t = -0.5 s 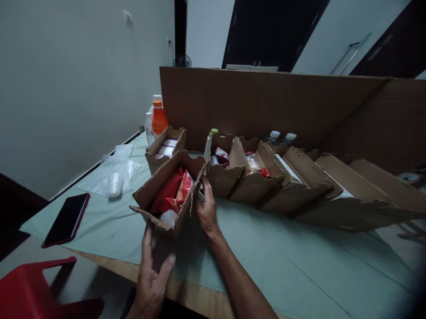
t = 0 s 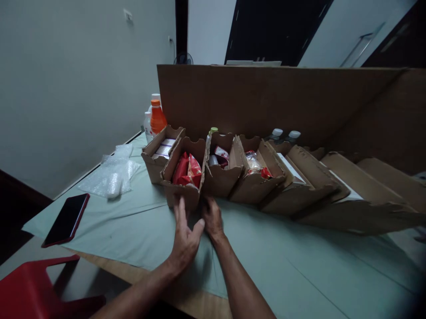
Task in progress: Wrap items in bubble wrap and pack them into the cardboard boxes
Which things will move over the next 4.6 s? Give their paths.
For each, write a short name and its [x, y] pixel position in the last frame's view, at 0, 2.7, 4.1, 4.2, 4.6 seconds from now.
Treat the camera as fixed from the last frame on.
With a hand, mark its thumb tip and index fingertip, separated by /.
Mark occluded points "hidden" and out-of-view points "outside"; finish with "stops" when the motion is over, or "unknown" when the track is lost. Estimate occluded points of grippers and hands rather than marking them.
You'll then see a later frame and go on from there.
cardboard box with red snack packets: [186, 177] [189, 163] stops
bubble wrap strip: [114, 185] [114, 179] [237, 286] [233, 289] [220, 271]
left hand: [199, 218]/[181, 195] [120, 187]/[106, 175] [187, 256]/[187, 259] [175, 249]/[168, 251] [171, 240]/[174, 228]
right hand: [203, 205]/[199, 192] [273, 247]/[277, 241] [272, 300]/[268, 306] [295, 307]/[293, 312] [295, 285]/[302, 269]

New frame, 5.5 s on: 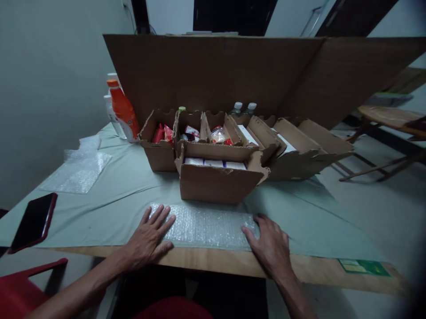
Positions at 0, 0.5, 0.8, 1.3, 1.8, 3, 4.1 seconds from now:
bubble wrap strip: [205, 227] [172, 222] [173, 221] [175, 221] [181, 222] [222, 162] [222, 160]
left hand: [172, 243]/[176, 217] [176, 229]/[179, 212] [162, 218]/[168, 205] [171, 234]/[177, 214] [171, 237]/[177, 217] [197, 154]/[195, 159] [188, 150]/[191, 152]
right hand: [249, 224]/[253, 221] [188, 229]/[188, 221] [181, 222]/[178, 214] [182, 219]/[178, 214] [196, 215]/[201, 222] [247, 161]/[249, 164] [277, 157]/[268, 160]

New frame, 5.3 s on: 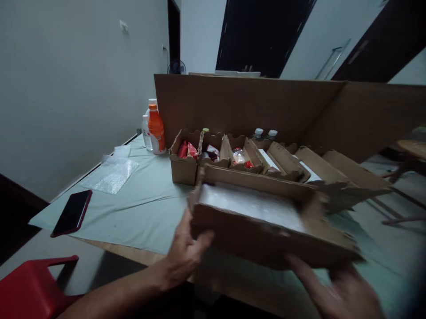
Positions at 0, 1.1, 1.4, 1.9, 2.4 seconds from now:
cardboard box with white and purple cartons: [260, 222] [142, 176] [149, 167] [163, 152] [161, 152]
bubble wrap strip: [252, 206] [140, 170] [147, 161] [164, 146] [163, 146]

